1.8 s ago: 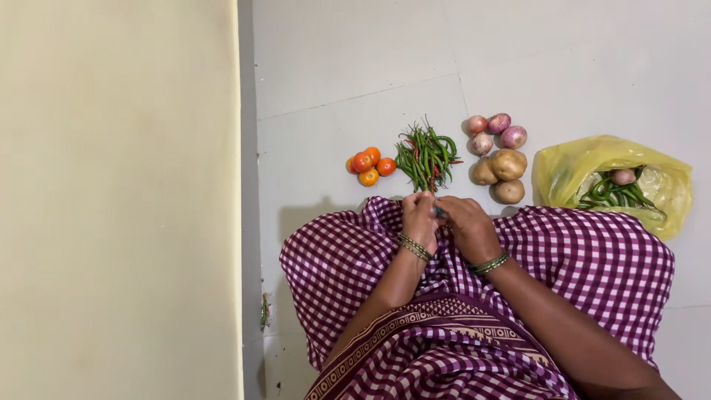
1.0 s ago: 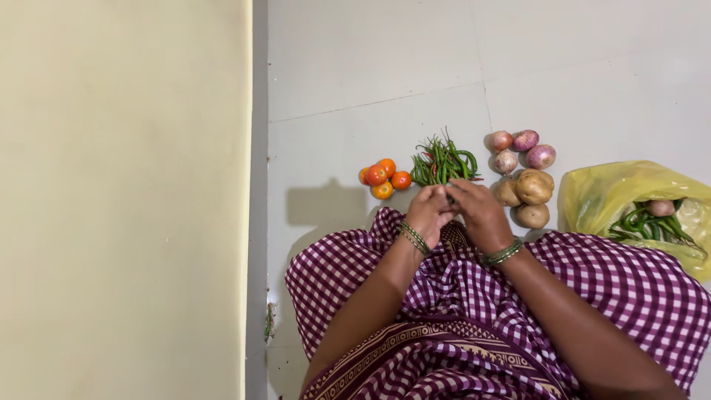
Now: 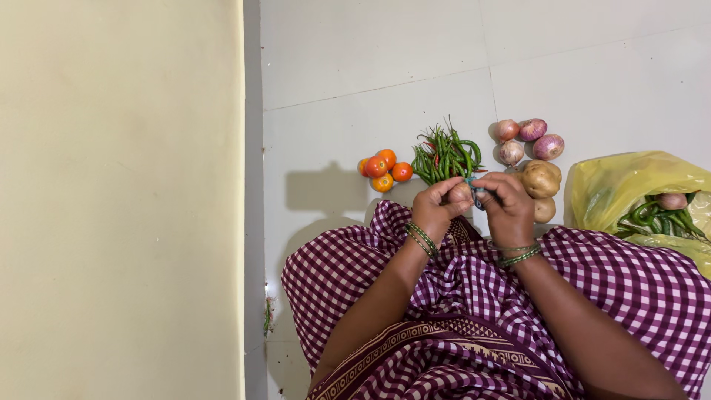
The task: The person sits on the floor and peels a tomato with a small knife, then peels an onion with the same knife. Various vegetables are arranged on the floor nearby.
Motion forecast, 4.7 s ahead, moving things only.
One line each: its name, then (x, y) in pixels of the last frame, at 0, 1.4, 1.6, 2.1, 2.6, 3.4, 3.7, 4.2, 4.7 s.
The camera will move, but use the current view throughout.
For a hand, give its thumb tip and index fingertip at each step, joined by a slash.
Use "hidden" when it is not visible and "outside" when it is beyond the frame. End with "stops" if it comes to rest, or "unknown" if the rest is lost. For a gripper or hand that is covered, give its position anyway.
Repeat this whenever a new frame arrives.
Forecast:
small blue cloth: (474, 189) (483, 199) (482, 204) (465, 191) (485, 202) (484, 209) (485, 204) (468, 204) (476, 197)
left hand: (468, 204)/(463, 179) (472, 208)/(469, 185) (470, 204)/(466, 182) (469, 208)/(464, 186) (474, 208)/(469, 188) (478, 210)/(469, 187) (475, 210)/(467, 187) (473, 215)/(470, 193) (470, 209)/(462, 188)

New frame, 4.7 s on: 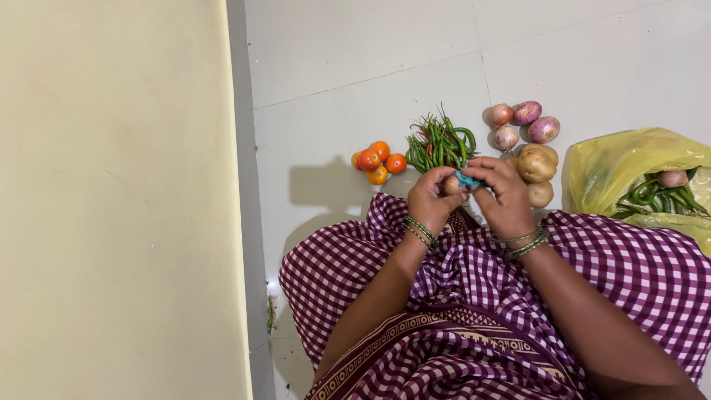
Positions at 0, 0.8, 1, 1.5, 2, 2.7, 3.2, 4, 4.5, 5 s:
small blue cloth: (468, 180) (470, 181) (472, 181) (475, 181) (466, 177) (477, 187) (451, 182) (471, 184) (473, 182) (477, 183)
right hand: (477, 188)/(468, 172) (476, 178)/(474, 171) (463, 193)/(459, 182) (480, 177)/(472, 171) (474, 181)/(471, 170) (481, 176)/(473, 169) (470, 193)/(455, 186) (477, 183)/(473, 174) (480, 179)/(473, 169) (481, 177)/(477, 170)

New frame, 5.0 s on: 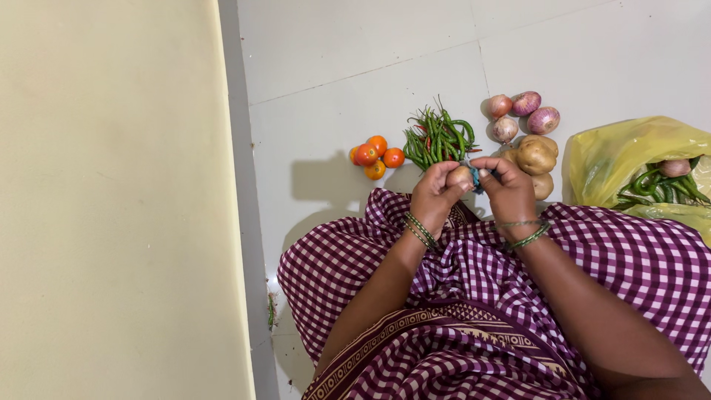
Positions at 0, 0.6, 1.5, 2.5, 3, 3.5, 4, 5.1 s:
small blue cloth: (475, 178) (470, 177) (462, 176) (451, 177) (475, 181) (450, 179) (476, 182) (476, 182)
right hand: (479, 171)/(475, 165) (477, 174)/(468, 167) (471, 177)/(465, 167) (463, 186)/(454, 175) (481, 171)/(471, 166) (470, 183)/(459, 171) (479, 172)/(472, 166) (480, 174)/(474, 166)

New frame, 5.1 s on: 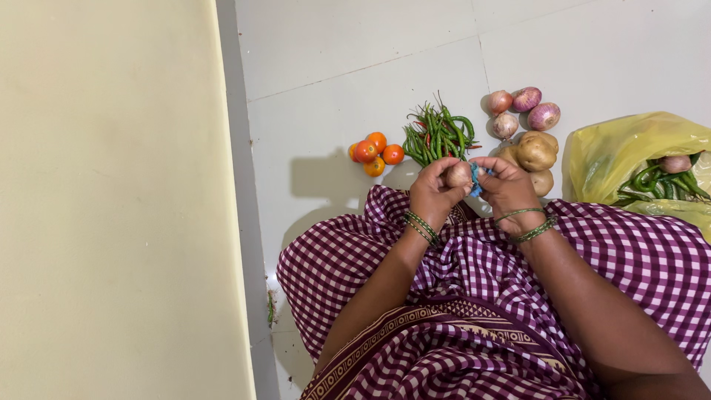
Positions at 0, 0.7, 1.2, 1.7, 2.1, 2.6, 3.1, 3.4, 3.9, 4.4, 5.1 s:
small blue cloth: (475, 179) (456, 179) (479, 178) (452, 174) (477, 176) (471, 174) (471, 176) (478, 178) (451, 172) (477, 179) (458, 178)
left hand: (468, 187)/(459, 162) (469, 190)/(466, 176) (472, 186)/(464, 164) (465, 193)/(464, 175) (471, 190)/(462, 167) (473, 191)/(467, 172) (472, 192)/(462, 172) (474, 189)/(462, 166) (464, 193)/(464, 177) (471, 187)/(460, 163) (470, 193)/(466, 175)
right hand: (479, 171)/(474, 164) (471, 181)/(458, 172) (483, 171)/(476, 162) (472, 187)/(454, 178) (481, 168)/(474, 160) (478, 173)/(471, 164) (475, 169)/(468, 161) (480, 171)/(473, 164) (467, 186)/(453, 179) (479, 171)/(472, 163) (472, 179)/(459, 171)

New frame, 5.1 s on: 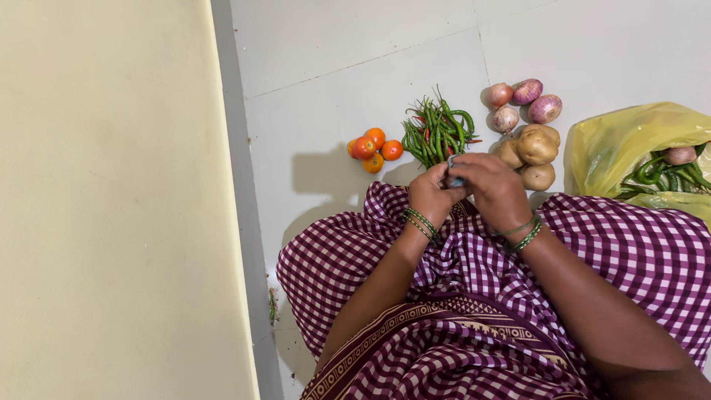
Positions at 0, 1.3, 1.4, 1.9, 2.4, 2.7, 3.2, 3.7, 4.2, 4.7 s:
small blue cloth: (454, 176) (477, 175) (477, 176) (449, 169) (473, 177) (470, 176) (468, 173) (474, 174) (468, 177) (477, 174)
left hand: (468, 190)/(463, 172) (468, 187)/(462, 163) (468, 185)/(461, 160) (457, 186)/(459, 163) (462, 183)/(457, 159) (463, 183)/(455, 160) (466, 186)/(461, 165) (466, 186)/(457, 160) (468, 186)/(459, 161) (466, 186)/(463, 157)
right hand: (468, 176)/(456, 169) (478, 166)/(472, 159) (480, 167)/(473, 159) (464, 184)/(452, 176) (476, 170)/(468, 162) (473, 170)/(468, 160) (473, 169)/(465, 162) (477, 165)/(470, 159) (474, 171)/(462, 164) (479, 166)/(471, 157)

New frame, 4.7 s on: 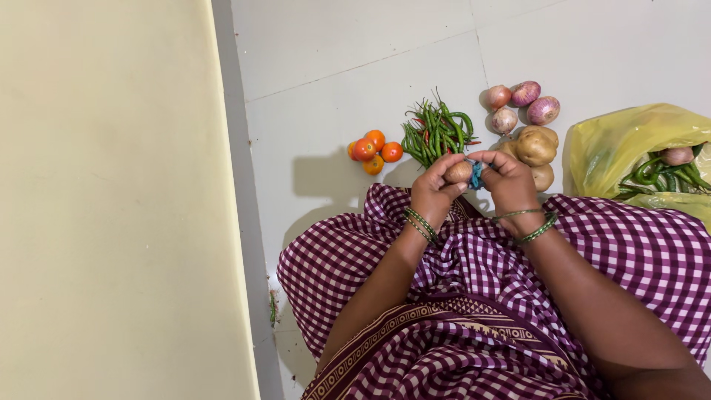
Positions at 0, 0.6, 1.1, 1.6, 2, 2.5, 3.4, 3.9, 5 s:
small blue cloth: (477, 174) (474, 173) (474, 173) (470, 175) (479, 172) (454, 160) (474, 172) stops
left hand: (466, 186)/(463, 157) (463, 182)/(458, 155) (457, 179)/(452, 163) (460, 182)/(458, 162) (458, 182)/(458, 157) (454, 179)/(452, 155) (458, 178)/(454, 155) stops
right hand: (479, 167)/(471, 157) (479, 169)/(469, 156) (479, 168)/(471, 156) (478, 171)/(464, 162) (480, 167)/(472, 157) (470, 181)/(455, 168) (477, 166)/(472, 153) stops

